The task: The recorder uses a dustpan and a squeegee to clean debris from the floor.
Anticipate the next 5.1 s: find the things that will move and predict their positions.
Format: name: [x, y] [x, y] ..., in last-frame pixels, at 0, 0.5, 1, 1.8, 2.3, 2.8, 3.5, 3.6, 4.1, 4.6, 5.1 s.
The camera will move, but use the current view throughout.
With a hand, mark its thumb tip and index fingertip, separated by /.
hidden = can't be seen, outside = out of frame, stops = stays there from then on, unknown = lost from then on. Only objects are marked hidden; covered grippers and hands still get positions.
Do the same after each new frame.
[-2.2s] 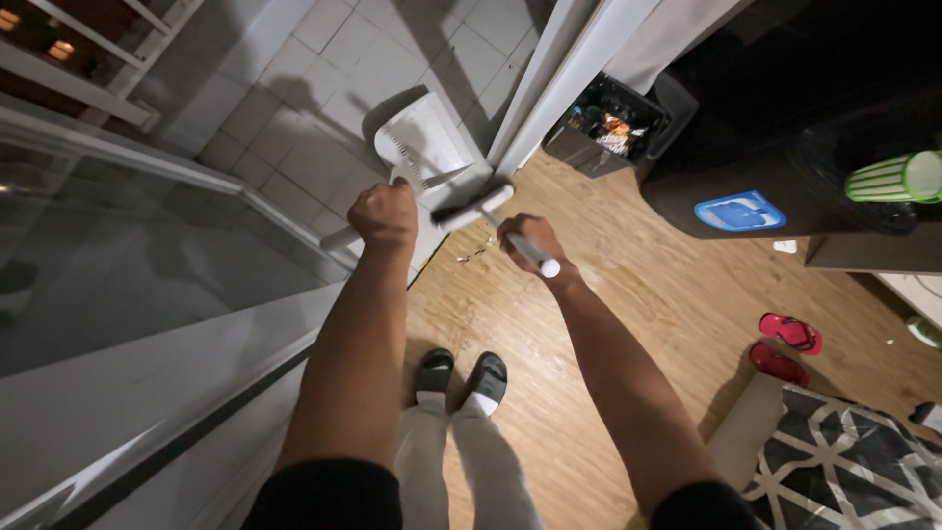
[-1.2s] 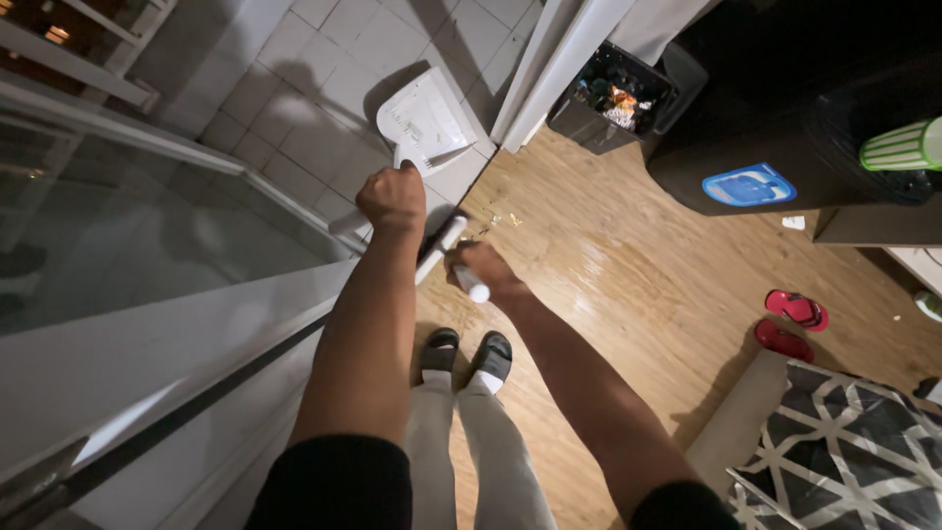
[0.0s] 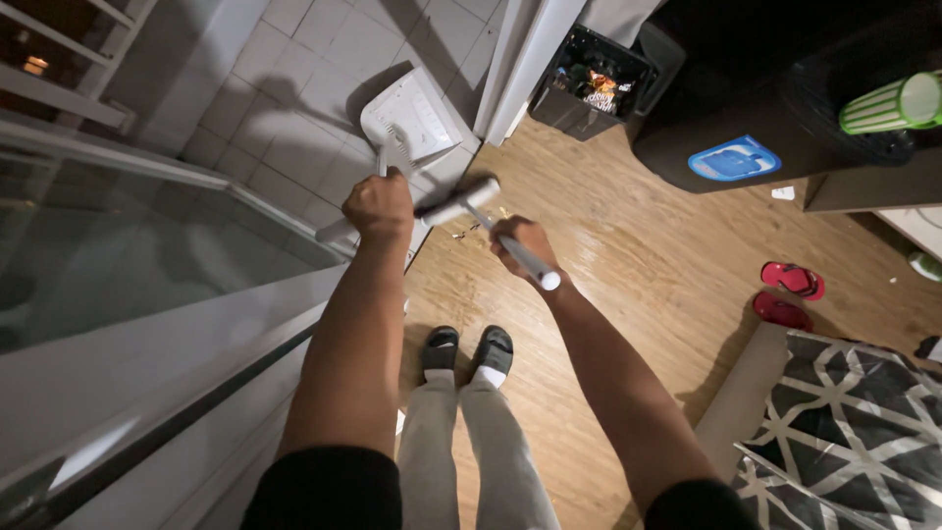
white long-handled dustpan: [408, 121] [411, 123] [425, 144] [456, 190] [477, 191] [478, 207] [457, 227] [452, 244] [446, 310] [449, 297] [450, 247]
white squeegee broom: [483, 221] [528, 235] [575, 173] [553, 254] [641, 214] [583, 227] [560, 301] [569, 311] [588, 335] stops
left hand: [393, 184]/[391, 187] [399, 191]/[392, 187] [390, 191]/[372, 187] [413, 195]/[393, 180] [424, 206]/[408, 191] [423, 215]/[412, 202] [404, 237]/[395, 220] [399, 247]/[390, 229] [389, 293]/[389, 286] [391, 288]/[394, 286] [396, 237]/[398, 236]
right hand: [496, 246]/[495, 244] [555, 254]/[551, 250] [581, 192]/[580, 186] [556, 276]/[557, 271] [649, 228]/[651, 222] [586, 248]/[588, 243] [568, 320]/[571, 316] [587, 326]/[587, 325] [582, 361]/[593, 355] [586, 363]/[594, 355] [582, 368]/[596, 356]

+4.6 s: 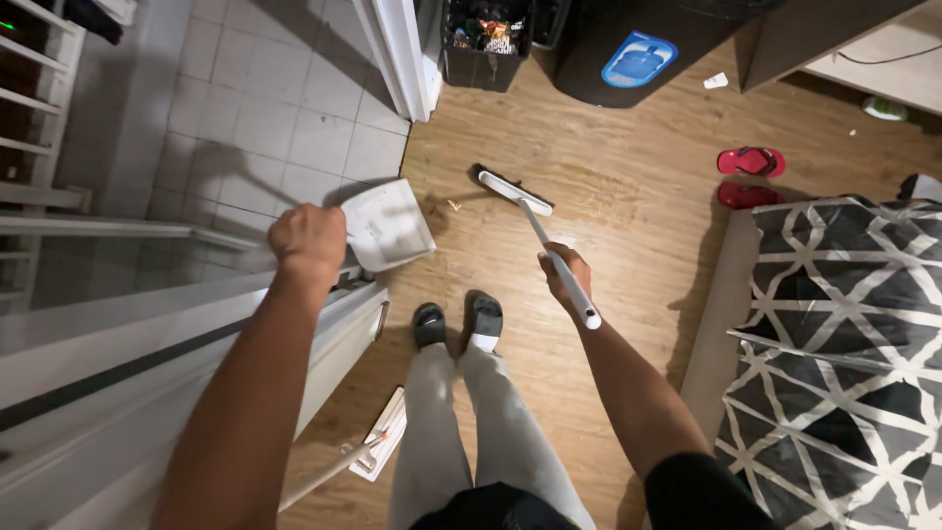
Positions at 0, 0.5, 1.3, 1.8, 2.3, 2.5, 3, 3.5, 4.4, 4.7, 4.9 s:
white long-handled dustpan: [384, 227] [369, 181] [364, 169] [344, 161] [336, 164] [340, 163] [336, 165] [321, 157] [316, 156] [327, 168] [335, 160]
white squeegee broom: [536, 225] [535, 224] [508, 211] [506, 214] [505, 211] [501, 208] [481, 208] [453, 195] [428, 184] [412, 191] [403, 189]
left hand: [324, 232]/[330, 232] [313, 185]/[318, 185] [315, 124]/[318, 119] [271, 134]/[275, 129] [265, 137]/[272, 134] [262, 139]/[268, 135] [261, 147]/[264, 140] [283, 116]/[285, 116] [278, 126]/[282, 124] [292, 127]/[296, 127] [301, 123]/[305, 123]
right hand: [540, 254]/[548, 246] [540, 261]/[549, 246] [513, 233]/[523, 222] [512, 235]/[517, 229] [515, 233]/[515, 229] [512, 220]/[513, 218] [487, 221]/[486, 217] [457, 208]/[459, 203] [428, 196]/[433, 194] [416, 201]/[419, 198] [403, 200]/[406, 195]

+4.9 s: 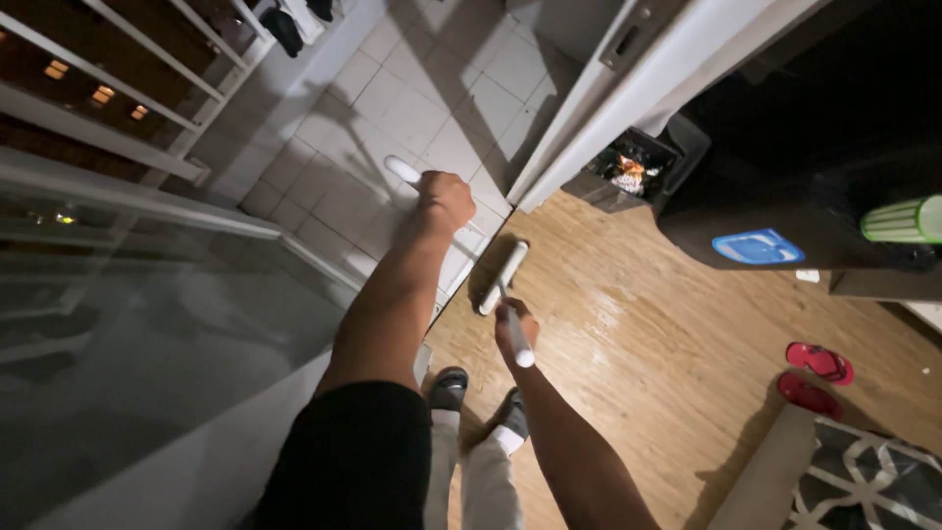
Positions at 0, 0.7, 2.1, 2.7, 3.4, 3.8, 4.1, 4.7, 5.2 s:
white squeegee broom: [505, 293] [480, 275] [516, 300] [482, 282] [545, 296] [544, 307] [533, 296] [475, 272] [528, 268]
left hand: [448, 207]/[449, 206] [446, 205]/[439, 204] [431, 209]/[433, 207] [437, 208]/[437, 204] [430, 208]/[430, 204] [433, 213]/[435, 208] [448, 214]/[449, 209] [448, 211]/[448, 206] [437, 206]/[437, 203]
right hand: [502, 304]/[504, 298] [491, 293]/[489, 286] [512, 327]/[512, 319] [487, 304]/[491, 300] [555, 316]/[556, 312] [546, 333]/[546, 327] [523, 317]/[526, 314] [477, 285]/[480, 282] [509, 288]/[515, 285]

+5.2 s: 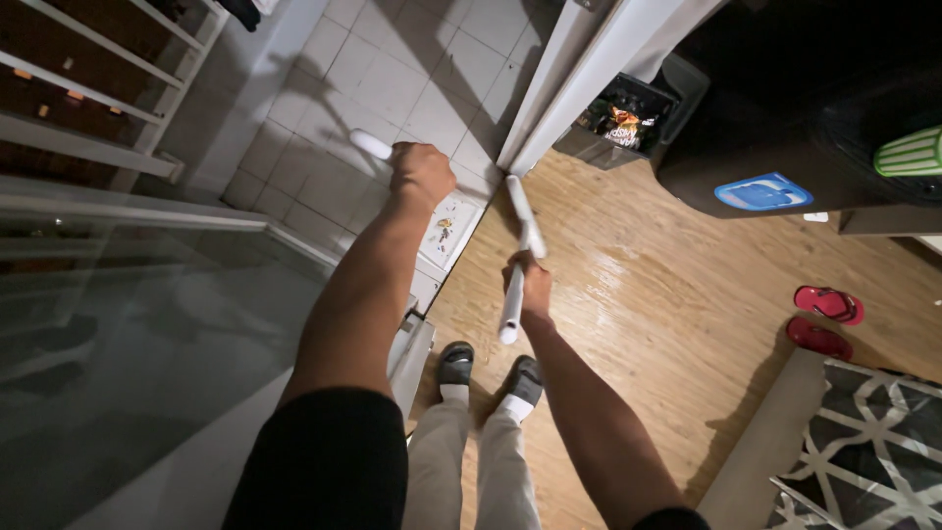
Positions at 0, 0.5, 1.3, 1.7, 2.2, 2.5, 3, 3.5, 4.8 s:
white squeegee broom: [524, 241] [522, 252] [454, 265] [508, 267] [499, 269] [476, 265] [496, 269] [521, 275] [523, 258]
left hand: [422, 183]/[423, 180] [422, 184]/[425, 181] [420, 183]/[422, 180] [416, 181]/[419, 178] [411, 185]/[413, 182] [412, 186]/[413, 182] [405, 188]/[407, 183] [406, 187]/[409, 182] [407, 192]/[404, 190]
right hand: [505, 264]/[511, 260] [506, 281]/[502, 282] [458, 286]/[458, 285] [516, 299]/[517, 295] [491, 301]/[492, 297] [472, 291]/[474, 287] [502, 294]/[502, 291] [508, 308]/[510, 306] [515, 282]/[514, 279]

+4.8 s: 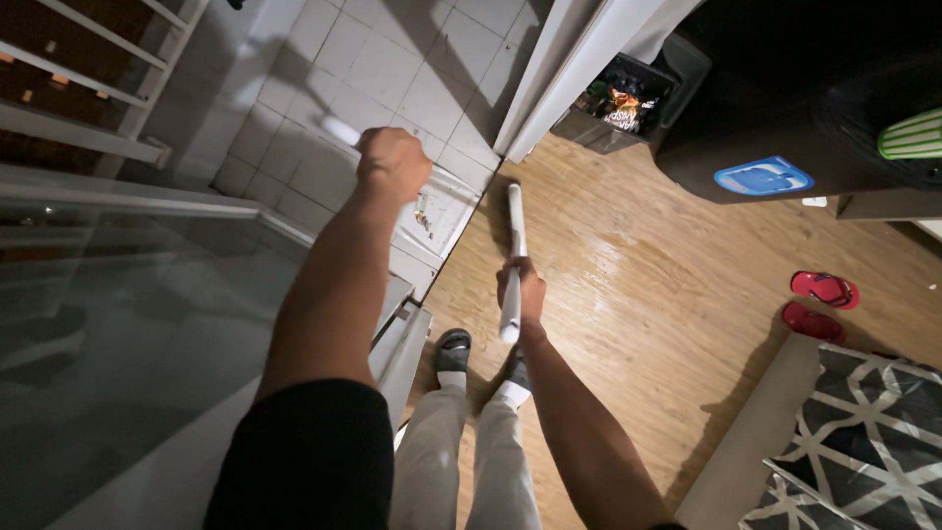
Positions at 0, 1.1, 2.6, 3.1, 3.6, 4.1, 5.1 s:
white squeegee broom: [517, 244] [472, 243] [462, 242] [505, 238] [501, 254] [473, 240] [507, 250]
right hand: [509, 268]/[508, 265] [490, 264]/[495, 263] [467, 266]/[469, 263] [508, 270]/[511, 266] [501, 286]/[502, 283] [482, 261]/[485, 260] [498, 285]/[504, 281]

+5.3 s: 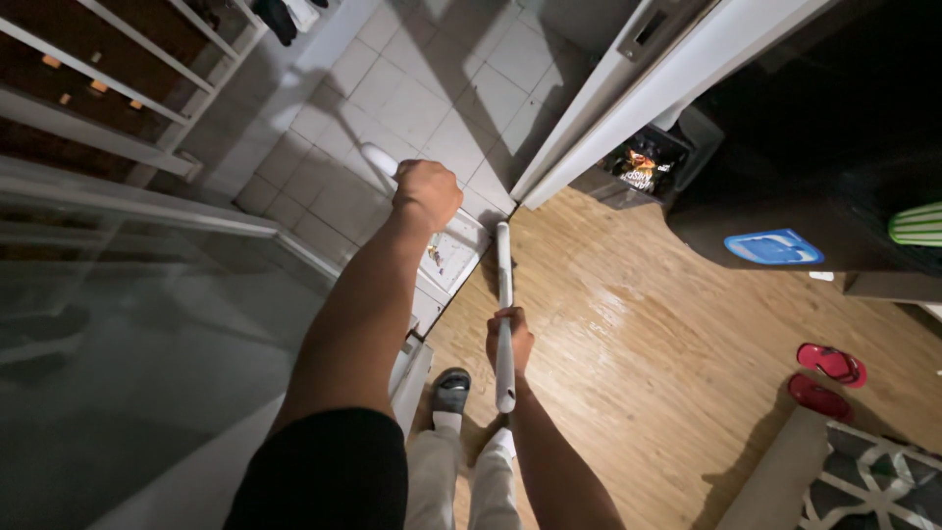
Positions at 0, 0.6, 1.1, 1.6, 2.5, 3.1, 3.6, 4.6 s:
white squeegee broom: [505, 287] [489, 276] [529, 295] [484, 274] [517, 276] [510, 284] [486, 276] [515, 319]
right hand: [495, 319]/[500, 315] [500, 304]/[505, 305] [515, 322]/[521, 320] [484, 302]/[487, 300] [507, 301]/[513, 298] [496, 310]/[503, 308] [489, 297]/[498, 297] [511, 347]/[517, 344]

